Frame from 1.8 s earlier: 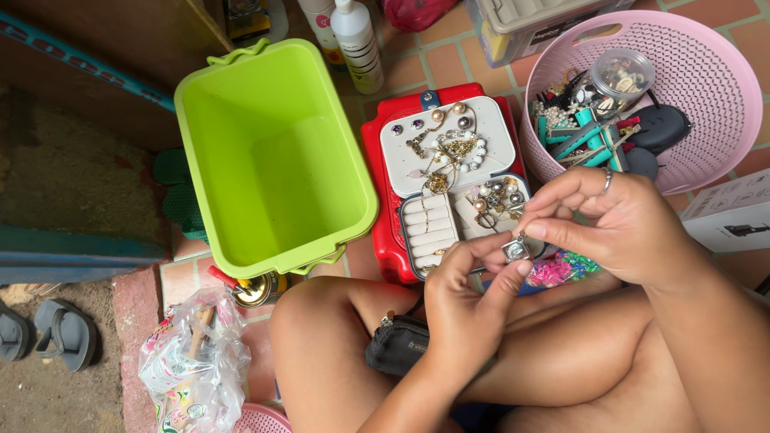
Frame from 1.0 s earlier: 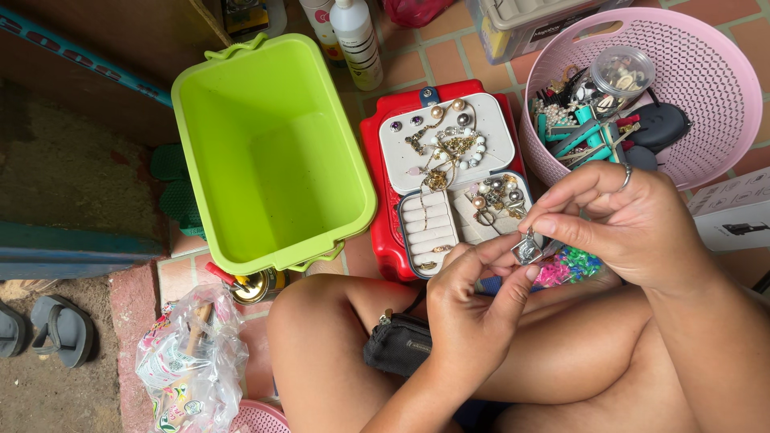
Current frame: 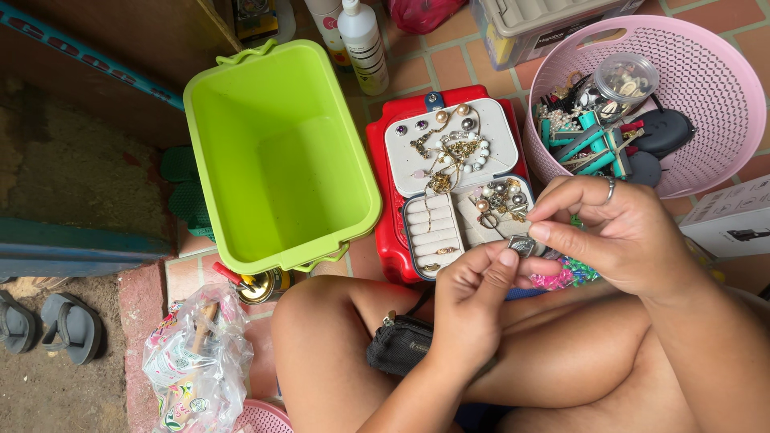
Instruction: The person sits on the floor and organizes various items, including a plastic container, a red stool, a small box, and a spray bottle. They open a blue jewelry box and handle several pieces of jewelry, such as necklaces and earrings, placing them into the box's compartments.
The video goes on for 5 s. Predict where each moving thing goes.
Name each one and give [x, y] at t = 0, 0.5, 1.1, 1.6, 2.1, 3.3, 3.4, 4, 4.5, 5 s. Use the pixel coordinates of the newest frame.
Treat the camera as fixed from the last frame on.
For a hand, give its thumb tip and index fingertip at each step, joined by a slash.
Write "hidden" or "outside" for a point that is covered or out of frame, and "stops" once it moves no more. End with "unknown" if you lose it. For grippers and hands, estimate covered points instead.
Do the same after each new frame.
small square silver pendant: [522, 245] [530, 249] [526, 252] [525, 255] [525, 254] [492, 243] [498, 242] stops
left hand: [510, 250]/[539, 250] [521, 261]/[543, 254] [534, 270]/[547, 264] [536, 269]/[548, 261] [534, 266]/[548, 260] [497, 256]/[487, 252] [501, 258]/[494, 239] [504, 258]/[491, 231] stops
right hand: [543, 236]/[538, 222] [538, 230]/[537, 216] [519, 229]/[517, 215] [516, 230]/[514, 219] [518, 229]/[515, 220] [509, 246]/[498, 234] [514, 242]/[497, 232] [524, 254]/[500, 226] stops

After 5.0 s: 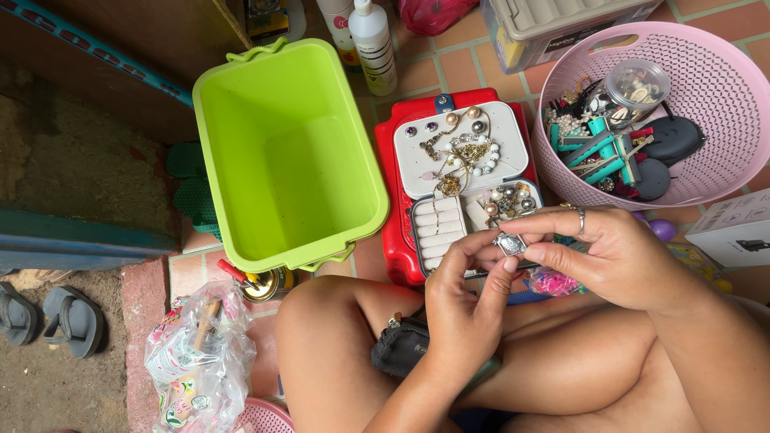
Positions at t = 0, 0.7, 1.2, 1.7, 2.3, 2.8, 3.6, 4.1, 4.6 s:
small square silver pendant: [511, 244] [515, 244] [520, 243] [513, 244] [519, 234] [515, 230] [501, 235] [489, 234] [489, 234]
left hand: [513, 258]/[503, 233] [518, 261]/[502, 241] [503, 254]/[507, 244] [491, 245]/[498, 243] [504, 250]/[509, 242] [503, 244]/[501, 226] [488, 245]/[488, 237] [482, 242]/[482, 233] [473, 228]/[474, 231]
right hand: [531, 252]/[512, 227] [534, 250]/[516, 229] [528, 263]/[515, 228] [518, 265]/[507, 229] [537, 238]/[516, 225] [535, 236]/[513, 220] [522, 234]/[514, 238] [519, 229]/[501, 223] [519, 227]/[502, 222]

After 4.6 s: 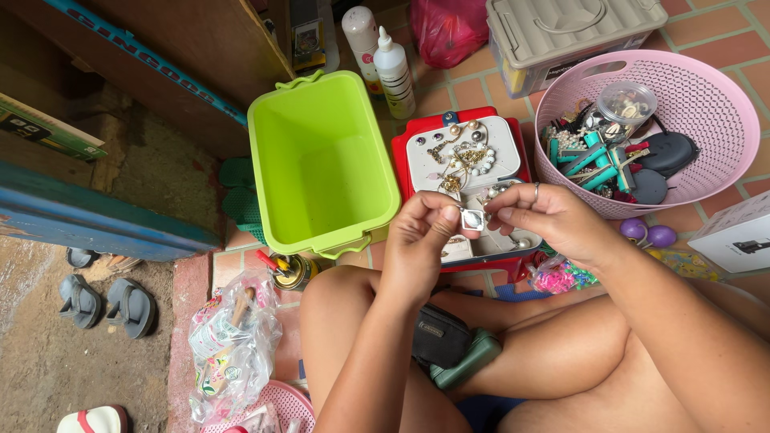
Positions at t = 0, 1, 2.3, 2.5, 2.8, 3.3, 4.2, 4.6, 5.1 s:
small square silver pendant: [473, 220] [474, 209] [306, 273] [306, 268] [315, 269] stops
left hand: [454, 210]/[456, 213] [452, 207]/[458, 209] [308, 284]/[299, 269] [311, 281]/[301, 263] [321, 279]/[309, 264] [312, 272]/[315, 264] [326, 276]/[315, 263] [313, 273]/[322, 264] [309, 276]/[323, 271]
right hand: [502, 216]/[488, 213] [501, 216]/[486, 211] [534, 199]/[524, 193] [535, 198]/[526, 192] [537, 196]/[528, 191] [531, 200]/[521, 199] stops

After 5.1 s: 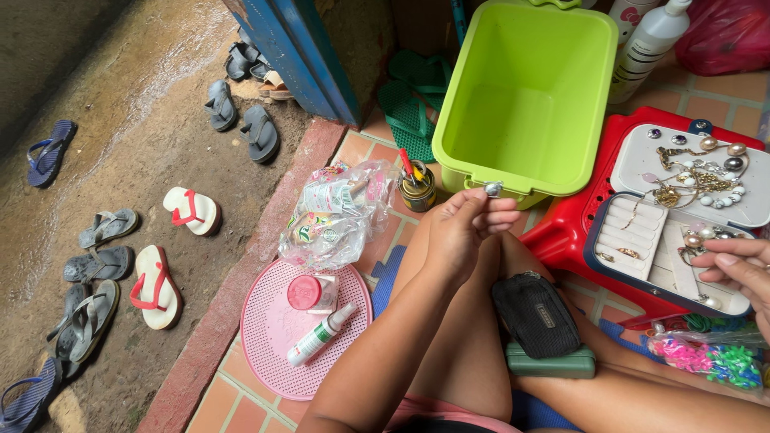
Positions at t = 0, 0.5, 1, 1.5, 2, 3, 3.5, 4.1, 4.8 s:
small square silver pendant: [492, 190] [397, 191] hidden hidden hidden hidden hidden hidden hidden
left hand: [477, 193]/[491, 196] [393, 195]/[399, 194] [371, 192]/[368, 187] [505, 175]/[503, 158] [655, 225]/[688, 216] [632, 232]/[672, 220] [629, 232]/[671, 221] [629, 233]/[671, 223] [636, 231]/[683, 218]
right hand: [727, 257]/[713, 247] [720, 258]/[708, 248] [723, 256]/[710, 247] [736, 256]/[729, 243] [749, 245]/[753, 230] [733, 246]/[749, 247] [769, 248]/[764, 244] [762, 248]/[761, 242] [767, 267]/[762, 260]

